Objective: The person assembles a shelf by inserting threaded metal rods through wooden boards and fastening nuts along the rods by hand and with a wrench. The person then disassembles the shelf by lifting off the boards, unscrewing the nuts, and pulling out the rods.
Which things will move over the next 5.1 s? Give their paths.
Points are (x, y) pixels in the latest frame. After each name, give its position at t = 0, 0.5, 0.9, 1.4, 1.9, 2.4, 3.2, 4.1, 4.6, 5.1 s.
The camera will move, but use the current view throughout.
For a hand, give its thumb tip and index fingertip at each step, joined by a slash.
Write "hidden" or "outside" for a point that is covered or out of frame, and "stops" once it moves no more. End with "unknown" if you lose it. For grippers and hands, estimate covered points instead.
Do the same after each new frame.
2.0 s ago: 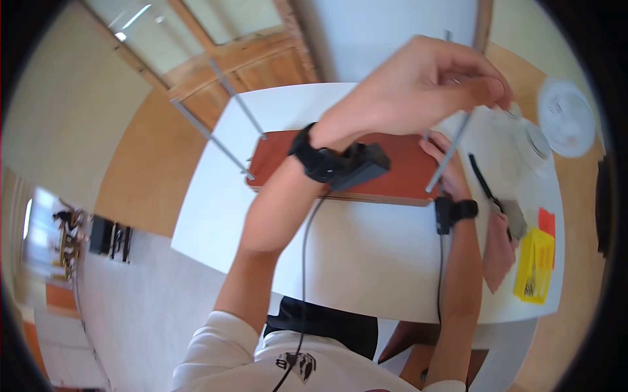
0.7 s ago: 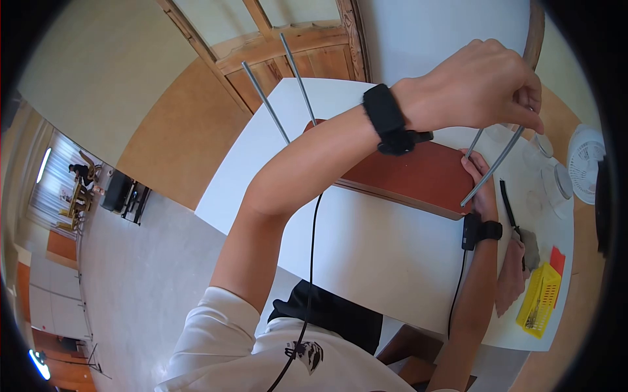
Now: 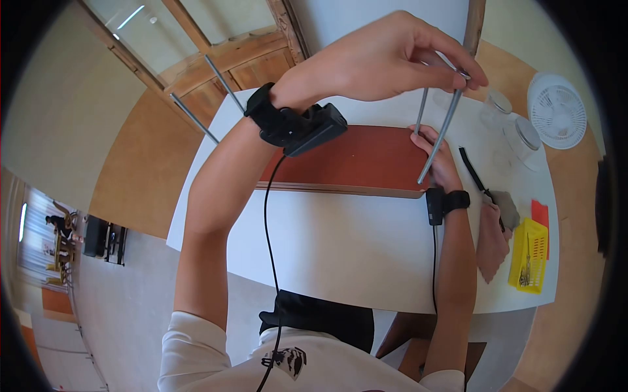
small silver hex nut: (464, 75) (458, 48) (278, 134) (225, 159) (240, 158) stops
left hand: (466, 89)/(478, 88) (464, 69)/(456, 61) (280, 145)/(281, 133) (227, 161)/(228, 158) (229, 162)/(231, 157) (312, 190)/(318, 191) (404, 140)/(409, 121) (408, 104)/(407, 119) (398, 101)/(402, 119) (399, 102)/(405, 119)
right hand: (413, 135)/(409, 129) (413, 135)/(409, 129) (414, 135)/(410, 129) (413, 133)/(409, 129) (413, 133)/(409, 128) (431, 122)/(412, 127) (426, 127)/(414, 126) (423, 129)/(414, 125) stops

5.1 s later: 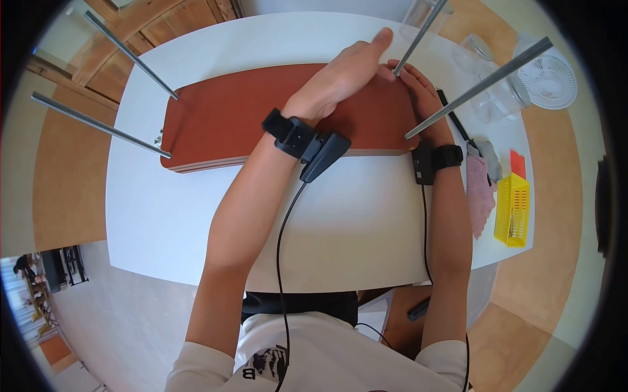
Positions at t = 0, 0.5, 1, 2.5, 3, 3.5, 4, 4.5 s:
small silver hex nut: (396, 73) (395, 73) hidden (413, 81) (411, 80) (409, 78) stops
left hand: (389, 33)/(382, 56) (394, 33)/(390, 58) (423, 49)/(411, 65) (424, 11)/(416, 50) (415, 14)/(398, 42) (415, 22)/(395, 42) (427, 23)/(394, 34) (416, 27)/(394, 33)

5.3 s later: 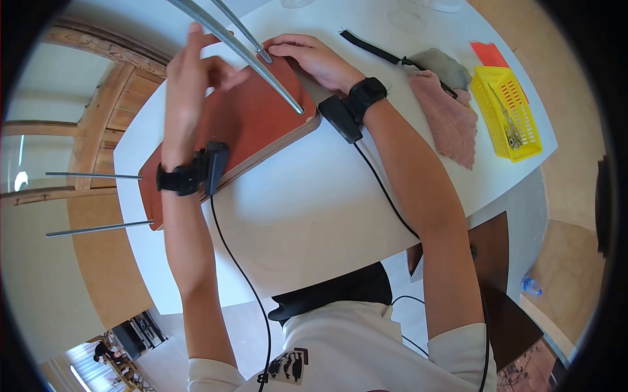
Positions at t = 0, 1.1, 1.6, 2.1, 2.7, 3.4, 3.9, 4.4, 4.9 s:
small silver hex nut: (262, 52) (251, 50) (242, 53) (239, 52) (232, 55) (212, 63) (236, 49) (228, 52) (222, 54)
left hand: (200, 25)/(231, 37) (188, 26)/(221, 39) (170, 24)/(219, 29) (181, 24)/(228, 35) (181, 25)/(225, 22) (141, 33)/(216, 44) (159, 29)/(211, 36) (156, 32)/(212, 34) (155, 30)/(209, 31)

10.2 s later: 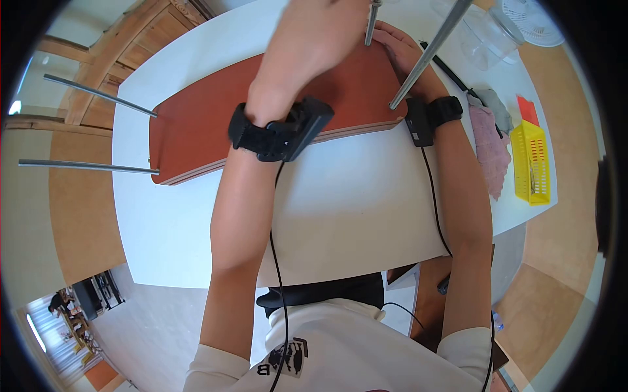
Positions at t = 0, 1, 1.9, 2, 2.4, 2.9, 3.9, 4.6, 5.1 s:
small silver hex nut: (376, 4) (376, 3) (377, 0) outside outside outside outside outside outside

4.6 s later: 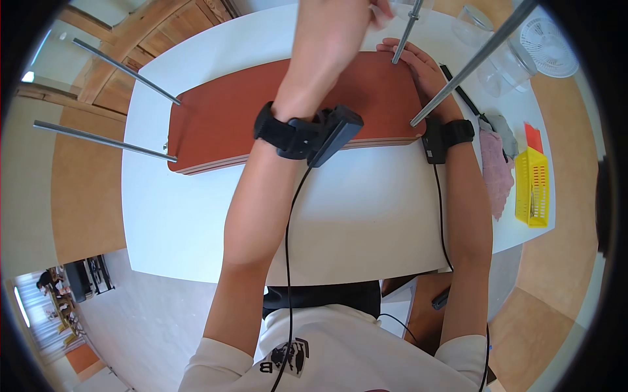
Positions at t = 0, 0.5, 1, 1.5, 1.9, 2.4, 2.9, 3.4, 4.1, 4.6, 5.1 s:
small silver hex nut: (414, 16) (415, 14) (413, 14) (415, 13) (414, 11) (415, 9) (415, 5) (414, 2) (413, 0) (415, 0) outside

